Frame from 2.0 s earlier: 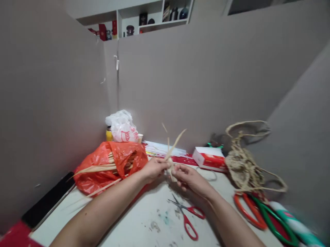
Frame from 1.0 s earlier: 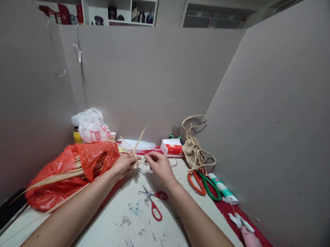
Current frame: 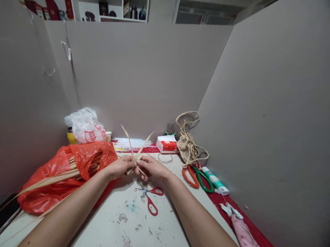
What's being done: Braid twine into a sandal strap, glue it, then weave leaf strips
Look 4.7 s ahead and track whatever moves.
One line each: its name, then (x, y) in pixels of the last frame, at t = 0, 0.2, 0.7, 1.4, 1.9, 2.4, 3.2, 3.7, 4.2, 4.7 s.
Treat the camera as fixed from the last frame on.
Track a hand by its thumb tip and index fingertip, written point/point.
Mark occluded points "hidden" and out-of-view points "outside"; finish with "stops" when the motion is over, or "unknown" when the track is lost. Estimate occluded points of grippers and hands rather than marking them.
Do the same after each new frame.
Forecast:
bunch of dried leaf strips: (136, 158) (136, 158) (136, 158) (139, 156) (134, 153) (142, 145) (144, 150) (141, 150) (143, 151) (142, 170)
left hand: (141, 164)/(138, 171) (142, 166)/(139, 169) (142, 164)/(140, 162) (141, 156)/(140, 163) (138, 153)/(141, 153) (135, 149)/(134, 155) (143, 148)/(144, 156) (142, 147)/(141, 151) (143, 149)/(143, 154) (146, 154)/(147, 159)
right hand: (135, 161)/(136, 167) (135, 164)/(136, 169) (137, 162)/(136, 167) (137, 158)/(137, 160) (133, 162)/(133, 163) (147, 156)/(148, 155) (148, 150)/(148, 150) (143, 154)/(140, 148) (146, 146)/(143, 151) (147, 148)/(147, 154)

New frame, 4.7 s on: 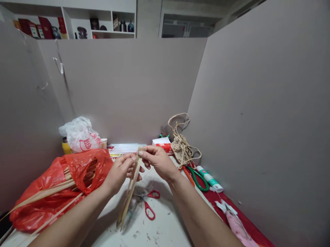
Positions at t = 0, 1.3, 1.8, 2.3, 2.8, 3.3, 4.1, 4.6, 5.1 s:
bunch of dried leaf strips: (135, 175) (127, 183) (119, 185) (119, 186) (118, 187) (121, 189) (120, 189) (123, 181) (132, 175)
left hand: (138, 159)/(140, 164) (144, 161)/(143, 169) (128, 158)/(128, 159) (129, 159)/(128, 160) (131, 159)/(130, 161) (131, 161)/(129, 163) (133, 163)/(133, 163) (134, 160)/(134, 160) (135, 159)/(135, 159)
right hand: (138, 153)/(139, 158) (138, 156)/(140, 159) (146, 163)/(150, 165) (151, 178)/(150, 176) (151, 177)/(150, 178) (151, 175)/(152, 176) (147, 174)/(149, 176) (140, 161)/(144, 166) (134, 165)/(135, 167)

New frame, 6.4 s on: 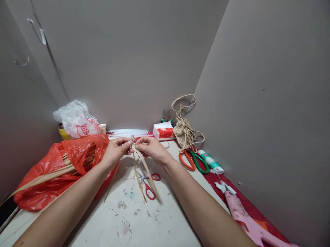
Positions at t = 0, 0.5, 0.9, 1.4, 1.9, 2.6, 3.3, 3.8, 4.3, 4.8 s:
bunch of dried leaf strips: (136, 152) (128, 150) (128, 154) (129, 152) (129, 150) (131, 156) (132, 155) (122, 142) (120, 146) (131, 150)
left hand: (134, 142)/(132, 142) (130, 141)/(129, 142) (134, 147)/(133, 147) (133, 147)/(133, 149) (132, 143)/(131, 144) (133, 141)/(131, 144) (131, 139)/(126, 143) (126, 137)/(120, 139) (126, 137)/(121, 139) (136, 147)/(131, 148)
right hand: (135, 147)/(137, 146) (131, 145)/(131, 144) (129, 150)/(131, 153) (129, 149)/(132, 156) (126, 150)/(128, 155) (127, 148)/(130, 152) (130, 147)/(128, 150) (132, 146)/(128, 147) (126, 150)/(126, 157) (127, 145)/(132, 157)

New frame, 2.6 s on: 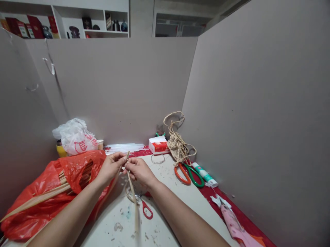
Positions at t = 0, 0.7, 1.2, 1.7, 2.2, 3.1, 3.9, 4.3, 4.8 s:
bunch of dried leaf strips: (128, 172) (129, 171) (119, 158) (117, 161) (128, 165) (129, 163) (129, 169) (132, 167) (132, 168)
left hand: (130, 157)/(128, 160) (127, 155)/(123, 158) (123, 153)/(118, 155) (123, 153)/(118, 155) (132, 163)/(127, 164) (127, 161)/(127, 152) (131, 156)/(130, 164) (131, 157)/(129, 164) (131, 159)/(130, 162)

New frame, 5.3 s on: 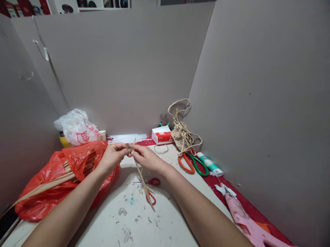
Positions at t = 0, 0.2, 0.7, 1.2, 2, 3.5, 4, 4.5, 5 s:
bunch of dried leaf strips: (134, 158) (131, 155) (124, 157) (129, 154) (128, 154) (129, 155) (130, 160) (133, 161) (132, 165)
left hand: (133, 149)/(130, 154) (129, 146)/(128, 149) (128, 144)/(124, 147) (133, 150)/(131, 153) (130, 151)/(131, 152) (135, 150)/(133, 149) (133, 150)/(130, 155) (133, 151)/(131, 154) (136, 153)/(135, 157)
right hand: (132, 153)/(130, 157) (132, 151)/(133, 156) (127, 155)/(133, 163) (129, 149)/(132, 159) (130, 150)/(128, 155) (131, 153)/(130, 163) (129, 156)/(130, 160) (132, 150)/(131, 149) (134, 150)/(137, 151)

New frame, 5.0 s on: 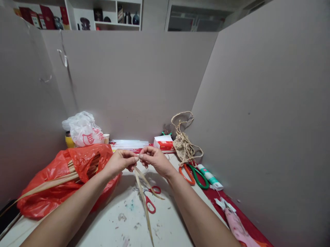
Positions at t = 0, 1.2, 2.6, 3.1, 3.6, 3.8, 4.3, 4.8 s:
bunch of dried leaf strips: (136, 170) (122, 168) (136, 163) (130, 160) (132, 163) (132, 163) (130, 163) (129, 162)
left hand: (141, 159)/(139, 162) (129, 155)/(127, 157) (137, 159)/(137, 161) (132, 153)/(132, 156) (135, 155)/(134, 158) (135, 156)/(134, 160) (135, 156)/(133, 159) (134, 154)/(132, 156)
right hand: (139, 156)/(142, 157) (153, 167)/(155, 168) (155, 145)/(157, 147) (156, 151)/(160, 152) (138, 157)/(138, 156) (139, 157)/(142, 160) (139, 158)/(136, 150) (138, 162)/(136, 155)

